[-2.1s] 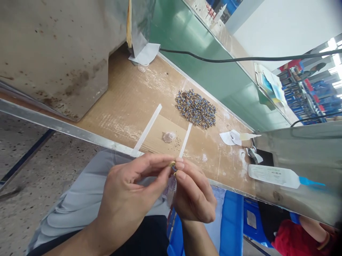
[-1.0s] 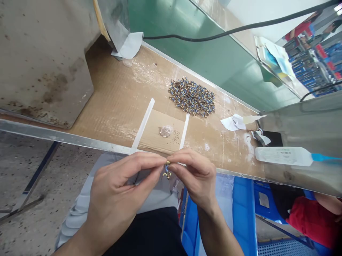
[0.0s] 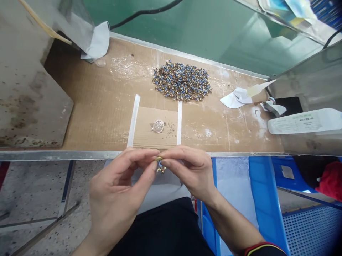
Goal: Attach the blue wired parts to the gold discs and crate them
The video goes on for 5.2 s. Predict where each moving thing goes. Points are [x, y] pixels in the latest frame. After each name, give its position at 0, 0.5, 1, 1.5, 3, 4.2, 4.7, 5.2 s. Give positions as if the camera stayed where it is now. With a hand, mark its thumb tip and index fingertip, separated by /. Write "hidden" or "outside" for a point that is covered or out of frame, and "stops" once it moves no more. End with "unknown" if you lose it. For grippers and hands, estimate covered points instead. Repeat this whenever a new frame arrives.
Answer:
blue wired part on gold disc: [160, 165] [181, 161] [207, 169] [232, 183] hidden hidden hidden hidden
left hand: [160, 161]/[157, 155] [188, 168]/[181, 158] [212, 176]/[201, 161] [227, 182]/[213, 168] [210, 181]/[199, 175] unknown
right hand: [160, 162]/[158, 159] [187, 166]/[184, 162] [226, 175]/[214, 171] [254, 198]/[241, 187] [252, 147]/[251, 149] unknown

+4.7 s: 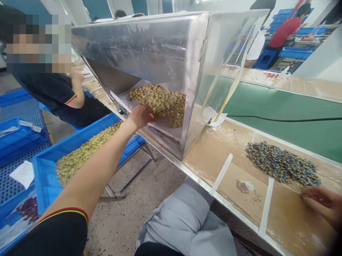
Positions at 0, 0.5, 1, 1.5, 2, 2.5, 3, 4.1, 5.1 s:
gold disc: hidden [183, 162] [239, 194] [236, 188] [233, 187] [233, 187] [233, 187] [233, 187] [250, 200]
blue wired part: hidden hidden [288, 204] [267, 191] [255, 183] [253, 183] [255, 182] [261, 186] [262, 202]
left hand: [159, 117]/[156, 115] [185, 161]/[183, 153] [241, 197]/[235, 189] [240, 188]/[237, 186] [236, 185]/[235, 183] [234, 185]/[234, 184] [235, 185]/[234, 184] [237, 185]/[236, 184] [251, 199]/[250, 197]

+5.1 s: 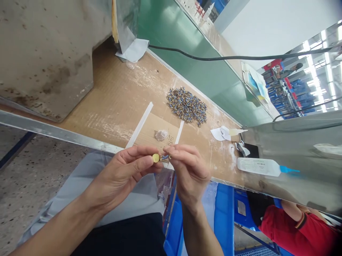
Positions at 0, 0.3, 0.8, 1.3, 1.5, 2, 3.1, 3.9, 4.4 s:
gold disc: [156, 158] [156, 159] [156, 160] [157, 161] [157, 161] [158, 158] [162, 161] [164, 163] [175, 161]
blue wired part: [165, 157] [163, 157] [161, 159] [161, 161] [161, 161] [162, 160] [162, 165] [165, 170] [174, 167]
left hand: [156, 158]/[157, 153] [158, 157]/[158, 153] [158, 158]/[158, 155] [159, 158]/[158, 157] [159, 158]/[158, 157] [161, 158]/[160, 156] [158, 165]/[162, 154] [156, 165]/[164, 152] [173, 164]/[174, 157]
right hand: [170, 157]/[171, 154] [168, 156]/[167, 155] [169, 157]/[165, 156] [170, 158]/[164, 157] [171, 160]/[164, 159] [172, 163]/[166, 159] [159, 178]/[159, 179] [165, 164]/[166, 160] [177, 165]/[180, 160]

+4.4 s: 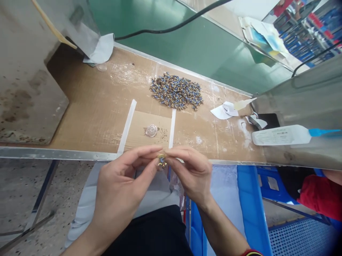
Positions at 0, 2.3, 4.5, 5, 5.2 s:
gold disc: hidden hidden hidden outside [40, 215]
left hand: [161, 160]/[161, 152] [191, 185]/[182, 177] outside unknown
right hand: [166, 159]/[163, 155] [232, 158]/[232, 160] unknown

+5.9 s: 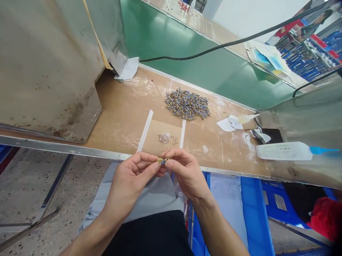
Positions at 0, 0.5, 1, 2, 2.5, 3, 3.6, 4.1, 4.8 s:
gold disc: [159, 161] [161, 167] [152, 163] hidden hidden hidden [146, 140] stops
blue wired part: [165, 161] [171, 164] [173, 145] hidden hidden hidden [170, 135] stops
left hand: [163, 161]/[159, 162] [163, 167]/[162, 169] [156, 158]/[160, 155] unknown
right hand: [165, 162]/[168, 158] [171, 165]/[174, 160] [175, 146]/[177, 143] unknown

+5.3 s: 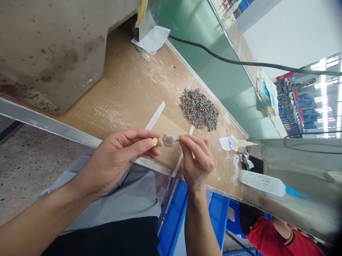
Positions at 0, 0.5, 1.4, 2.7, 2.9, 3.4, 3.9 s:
gold disc: [155, 142] [155, 142] [158, 150] [173, 179] stops
blue wired part: [177, 140] [184, 139] [194, 147] [179, 177] [180, 180] stops
left hand: [159, 140]/[161, 137] [158, 141]/[160, 137] [162, 148]/[162, 145] [177, 179]/[175, 170] [174, 177]/[174, 169] [177, 179]/[173, 172] [178, 179]/[174, 172]
right hand: [184, 142]/[177, 140] [190, 141]/[187, 138] [197, 149]/[196, 145] [184, 174]/[182, 174] [184, 176]/[187, 176] [185, 176]/[188, 184] [189, 178]/[187, 186]

